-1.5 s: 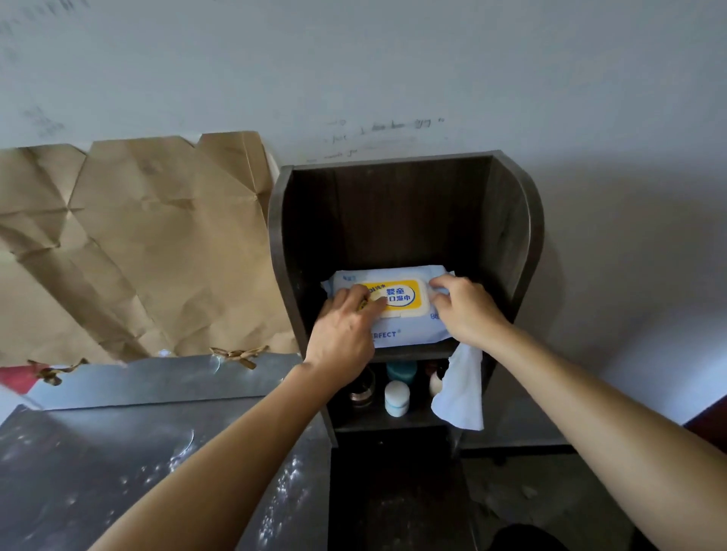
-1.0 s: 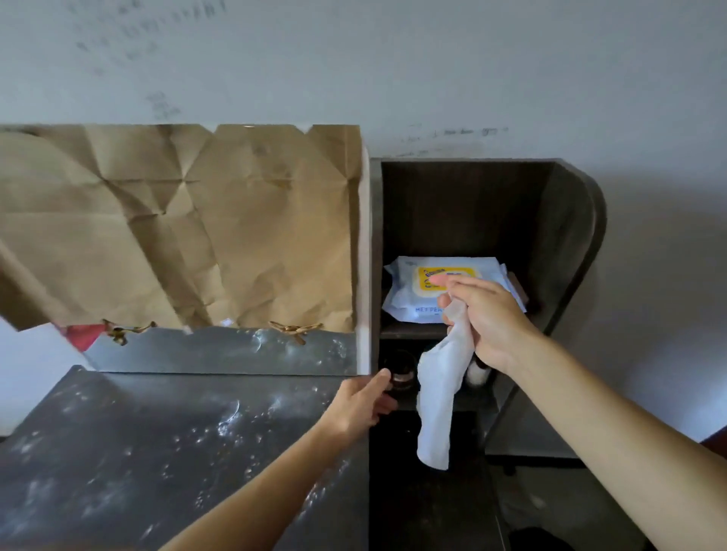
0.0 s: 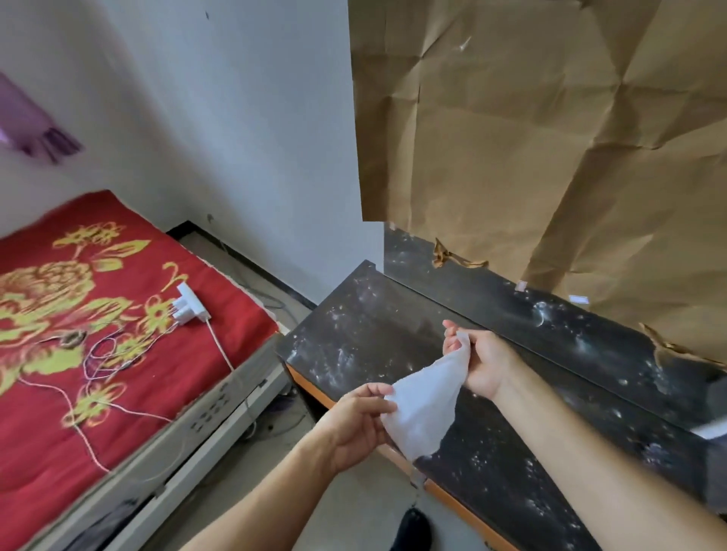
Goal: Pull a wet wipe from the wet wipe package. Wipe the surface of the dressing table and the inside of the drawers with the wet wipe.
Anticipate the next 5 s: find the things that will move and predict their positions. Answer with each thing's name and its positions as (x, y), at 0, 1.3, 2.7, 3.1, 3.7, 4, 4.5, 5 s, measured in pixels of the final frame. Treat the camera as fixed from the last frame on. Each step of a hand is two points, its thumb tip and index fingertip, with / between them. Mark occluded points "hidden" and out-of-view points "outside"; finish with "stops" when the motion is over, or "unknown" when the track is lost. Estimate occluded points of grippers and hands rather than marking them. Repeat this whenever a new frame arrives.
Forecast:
white wet wipe: (426, 403) (387, 328) (359, 259) (350, 270) (339, 285) (350, 263) (344, 265) (353, 264)
left hand: (396, 417)/(395, 399) (354, 320)/(367, 308) (283, 334)/(287, 343) (278, 332)/(283, 342) (277, 331)/(282, 338) stops
right hand: (451, 333)/(439, 325) (436, 329)/(430, 334) (368, 256)/(368, 259) (362, 265)/(362, 257) (343, 282)/(341, 279) (352, 267)/(354, 261) (353, 268)/(349, 263) (360, 271)/(359, 262)

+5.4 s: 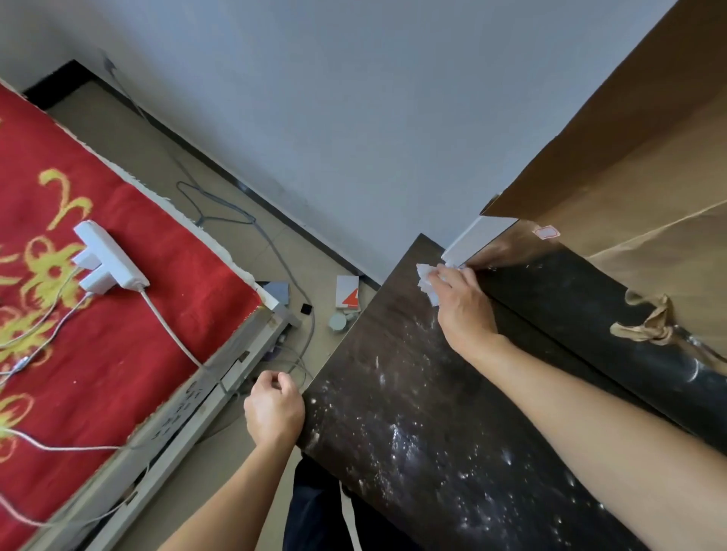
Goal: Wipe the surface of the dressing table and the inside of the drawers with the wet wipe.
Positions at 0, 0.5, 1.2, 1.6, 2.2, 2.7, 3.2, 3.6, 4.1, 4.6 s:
white wet wipe: (429, 282) (427, 332) (428, 370) (410, 325) (366, 329) (356, 331) (286, 458) (331, 402) (370, 395) (479, 381)
left hand: (277, 378)/(287, 385) (276, 379)/(287, 387) (313, 349)/(313, 368) (419, 246)/(403, 260) (421, 255)/(401, 266) (418, 255)/(401, 269) (397, 285)/(386, 291) (390, 294)/(382, 298) (391, 293)/(384, 298) (363, 316)/(361, 323)
right hand: (448, 313)/(432, 281) (431, 348)/(427, 335) (445, 367)/(421, 357) (426, 336)/(411, 322) (378, 349)/(363, 322) (367, 347)/(354, 332) (290, 473)/(277, 475) (348, 422)/(334, 412) (380, 412)/(371, 408) (491, 404)/(484, 392)

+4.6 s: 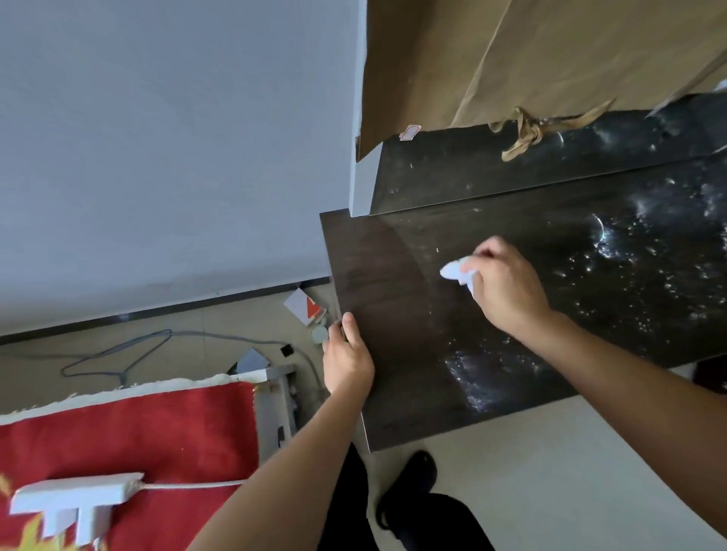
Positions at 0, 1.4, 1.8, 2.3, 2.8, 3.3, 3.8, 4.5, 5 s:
white wet wipe: (459, 273) (425, 323) (407, 277) (420, 284) (436, 371) (444, 367) (396, 222) (448, 218) (447, 264)
left hand: (342, 314)/(344, 319) (346, 318)/(349, 339) (346, 319)/(347, 338) (344, 318)/(347, 340) (344, 319)/(345, 338) (346, 320)/(349, 340) (345, 318)/(347, 332) (344, 318)/(350, 342) (345, 318)/(347, 339)
right hand: (480, 279)/(468, 277) (445, 314)/(430, 330) (426, 271)/(405, 274) (437, 277)/(418, 282) (451, 362)/(433, 370) (453, 357)/(445, 361) (420, 233)/(396, 227) (457, 211)/(442, 214) (464, 259)/(444, 262)

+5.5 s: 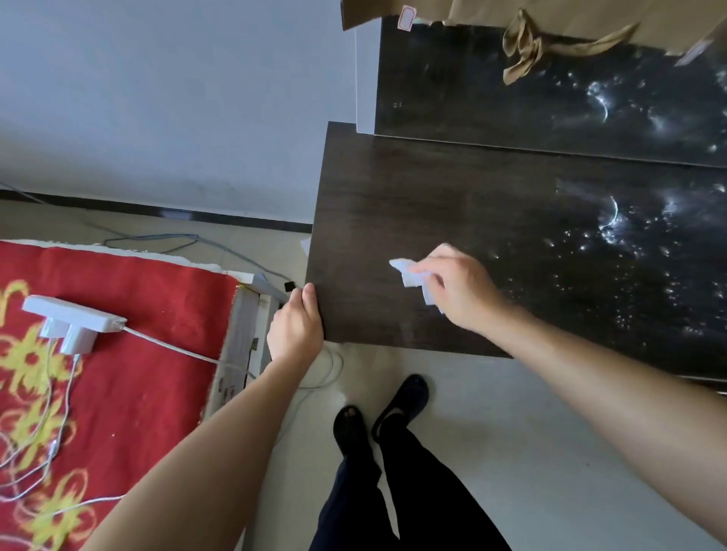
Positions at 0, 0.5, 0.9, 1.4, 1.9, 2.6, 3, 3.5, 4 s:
white wet wipe: (413, 276) (394, 293) (439, 373) (503, 159) (488, 161) (497, 309) (482, 254) (468, 233) (446, 251)
left hand: (307, 284)/(311, 300) (306, 285)/(308, 299) (330, 285)/(324, 259) (378, 272)/(369, 253) (380, 269)/(368, 250) (379, 269)/(368, 251) (379, 270)/(368, 251) stops
right hand: (437, 274)/(413, 275) (416, 287)/(387, 290) (460, 361)/(444, 371) (512, 159)/(506, 156) (503, 156)/(487, 155) (521, 307)/(499, 310) (500, 254)/(486, 260) (487, 241)/(472, 238) (467, 247)/(444, 247)

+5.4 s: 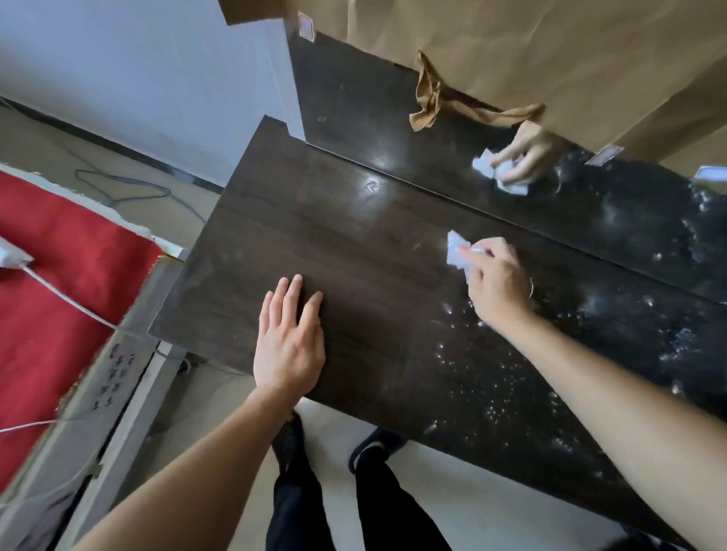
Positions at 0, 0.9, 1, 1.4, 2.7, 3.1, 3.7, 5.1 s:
white wet wipe: (460, 252) (418, 221) (390, 285) (421, 226) (397, 407) (420, 483) (390, 492) (545, 247)
left hand: (311, 321)/(310, 296) (314, 315)/(310, 293) (314, 315)/(310, 294) (314, 314)/(311, 293) (311, 319)/(313, 294) (311, 318)/(313, 295) (311, 317)/(312, 295) (365, 351)/(357, 326)
right hand: (475, 268)/(461, 260) (435, 236)/(426, 230) (402, 287)/(395, 284) (439, 239)/(428, 236) (414, 405)/(399, 400) (445, 491)/(425, 482) (413, 488)/(386, 487) (563, 254)/(554, 257)

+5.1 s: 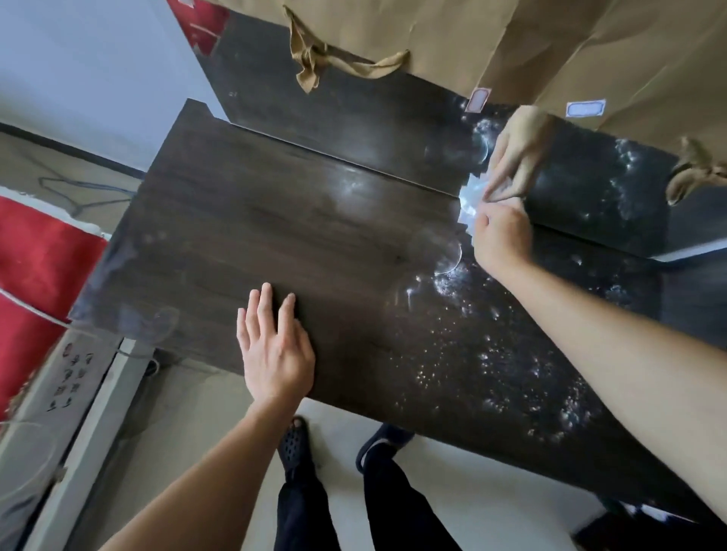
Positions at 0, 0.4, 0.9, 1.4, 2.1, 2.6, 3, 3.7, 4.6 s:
white wet wipe: (469, 212) (413, 207) (425, 294) (391, 342) (406, 241) (383, 349) (393, 451) (441, 228) (431, 339)
left hand: (290, 323)/(285, 301) (292, 319)/(283, 298) (292, 319)/(284, 297) (291, 321)/(283, 297) (291, 320)/(283, 297) (290, 321)/(285, 298) (291, 325)/(288, 301) (321, 342)/(318, 312) (322, 342)/(318, 312)
right hand: (485, 216)/(480, 222) (441, 222)/(421, 209) (437, 294)/(424, 298) (400, 329)/(392, 338) (420, 232)/(408, 235) (403, 340)/(384, 349) (403, 448)/(398, 459) (458, 242)/(433, 226) (439, 335)/(419, 346)

